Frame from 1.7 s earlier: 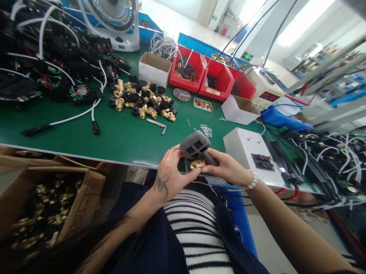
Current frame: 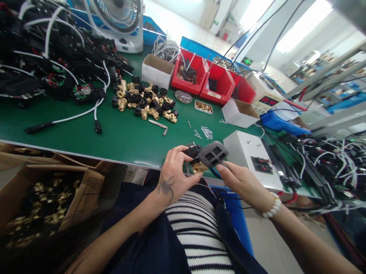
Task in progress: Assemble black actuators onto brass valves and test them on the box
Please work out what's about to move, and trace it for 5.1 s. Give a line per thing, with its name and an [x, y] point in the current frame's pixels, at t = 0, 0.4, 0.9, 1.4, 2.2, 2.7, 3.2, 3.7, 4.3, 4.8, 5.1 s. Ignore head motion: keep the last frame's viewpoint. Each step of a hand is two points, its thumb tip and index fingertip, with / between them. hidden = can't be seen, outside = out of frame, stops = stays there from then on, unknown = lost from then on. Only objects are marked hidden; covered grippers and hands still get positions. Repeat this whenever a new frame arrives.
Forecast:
grey-black mallet: [215, 157] [215, 158] [230, 151] [205, 153] [215, 159] [241, 155] [214, 159] [233, 150] [204, 111] [200, 115] [200, 115]
right hand: [224, 161]/[232, 175] [221, 163]/[231, 176] [214, 165]/[222, 168] [201, 172]/[200, 166] [225, 164]/[228, 177] [237, 152]/[234, 174] [225, 158]/[230, 178] [223, 157]/[229, 175] [202, 109]/[202, 110] [198, 173]/[192, 143] [196, 174]/[190, 154]

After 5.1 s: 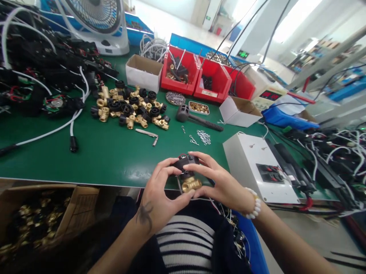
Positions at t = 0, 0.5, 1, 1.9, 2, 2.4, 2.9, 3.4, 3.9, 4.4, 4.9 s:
blue-handled cutting pliers: [211, 181] [211, 181] [211, 172] [285, 169] [214, 181] [212, 180] [244, 177] [208, 180] [228, 163] stops
black actuator with brass valve attached: [188, 170] [188, 170] [189, 171] [188, 170] [188, 170] [188, 170] [190, 171] [190, 171] [202, 172] [216, 173] [227, 179]
left hand: [188, 187]/[182, 174] [194, 186]/[184, 175] [192, 187]/[184, 177] [192, 186]/[184, 177] [191, 186]/[184, 178] [191, 186]/[185, 178] [192, 187]/[185, 180] [191, 187]/[185, 180] [201, 191]/[203, 167] [215, 159]/[209, 155] [225, 166]/[219, 162]
right hand: [190, 194]/[182, 168] [192, 189]/[183, 174] [204, 182]/[206, 163] [237, 171]/[233, 164] [226, 178]/[218, 173] [225, 179]/[215, 177] [226, 175]/[218, 171] [218, 177]/[208, 175] [211, 168]/[207, 147] [246, 159]/[236, 142] [257, 139]/[252, 146]

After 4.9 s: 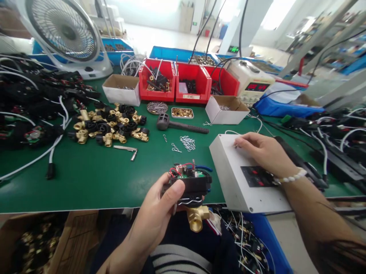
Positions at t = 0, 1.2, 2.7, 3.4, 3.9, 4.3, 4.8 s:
black actuator with brass valve attached: [192, 192] [198, 211] [194, 208] [189, 195] [184, 194] [159, 209] [154, 212]
left hand: [183, 179]/[189, 172] [219, 232]/[194, 186] [177, 188]/[190, 179] [173, 180]/[185, 171] [166, 177]/[186, 182] [169, 197]/[180, 207] [161, 199]/[181, 203]
right hand: [235, 140]/[235, 146] [233, 143]/[232, 145] [231, 143]/[232, 145] [231, 143]/[232, 145] [230, 144]/[231, 144] [229, 146]/[230, 144] [230, 143]/[231, 142]

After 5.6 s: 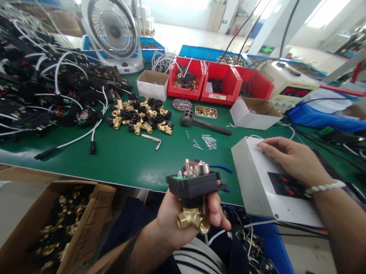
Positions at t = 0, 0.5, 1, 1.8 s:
black actuator with brass valve attached: [193, 191] [221, 193] [218, 190] [220, 192]
left hand: [198, 178]/[222, 181] [210, 176]/[205, 161] [209, 174]/[212, 171] [210, 177]/[214, 171]

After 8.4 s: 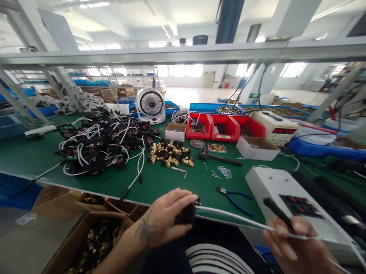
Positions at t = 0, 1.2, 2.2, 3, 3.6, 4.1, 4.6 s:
black actuator with white cable: [186, 212] [175, 180] [175, 180] [211, 204] [234, 223] [203, 195] [196, 192]
white test cable with black connector: [279, 215] [341, 252] [285, 255] [241, 234] stops
left hand: [187, 220]/[198, 197] [262, 240]/[266, 235] [225, 206]/[218, 199] [213, 222]/[201, 187] [233, 260]/[221, 202] [204, 195]/[199, 185] [160, 158]/[156, 152]
right hand: [307, 231]/[294, 230] [363, 263]/[326, 247] [282, 254]/outside [273, 176]/[268, 179] [279, 177]/[273, 184] outside/[265, 254] [302, 243]/[282, 239]

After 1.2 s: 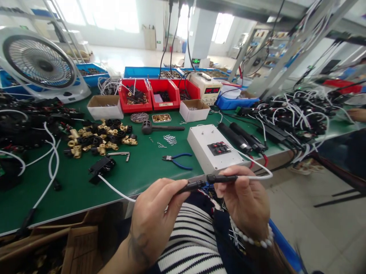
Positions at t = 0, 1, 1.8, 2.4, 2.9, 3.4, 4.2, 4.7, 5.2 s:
black actuator with white cable: [103, 167] [103, 167] [131, 182] [128, 204] [132, 173] [117, 174] [117, 174] [141, 168] [134, 159]
brass valve with black collar: hidden hidden hidden hidden hidden [72, 146] [142, 198] [167, 196] [154, 187]
white test cable with black connector: [224, 179] [205, 191] [176, 190] [176, 190] [176, 190] [176, 190] hidden hidden hidden
left hand: [186, 190]/[189, 184] [158, 173]/[156, 168] [149, 193]/[131, 164] [162, 221]/[141, 175] [146, 169]/[142, 160] [86, 146]/[77, 140] [141, 208]/[144, 185] [150, 170]/[141, 160] [120, 154]/[136, 146]
right hand: [241, 176]/[225, 173] [206, 189]/[204, 203] [203, 129]/[201, 133] [207, 129]/[204, 136] [218, 213]/[194, 195] [208, 180]/[201, 181] [155, 192]/[142, 191] [171, 205]/[160, 180] [159, 195]/[153, 178]

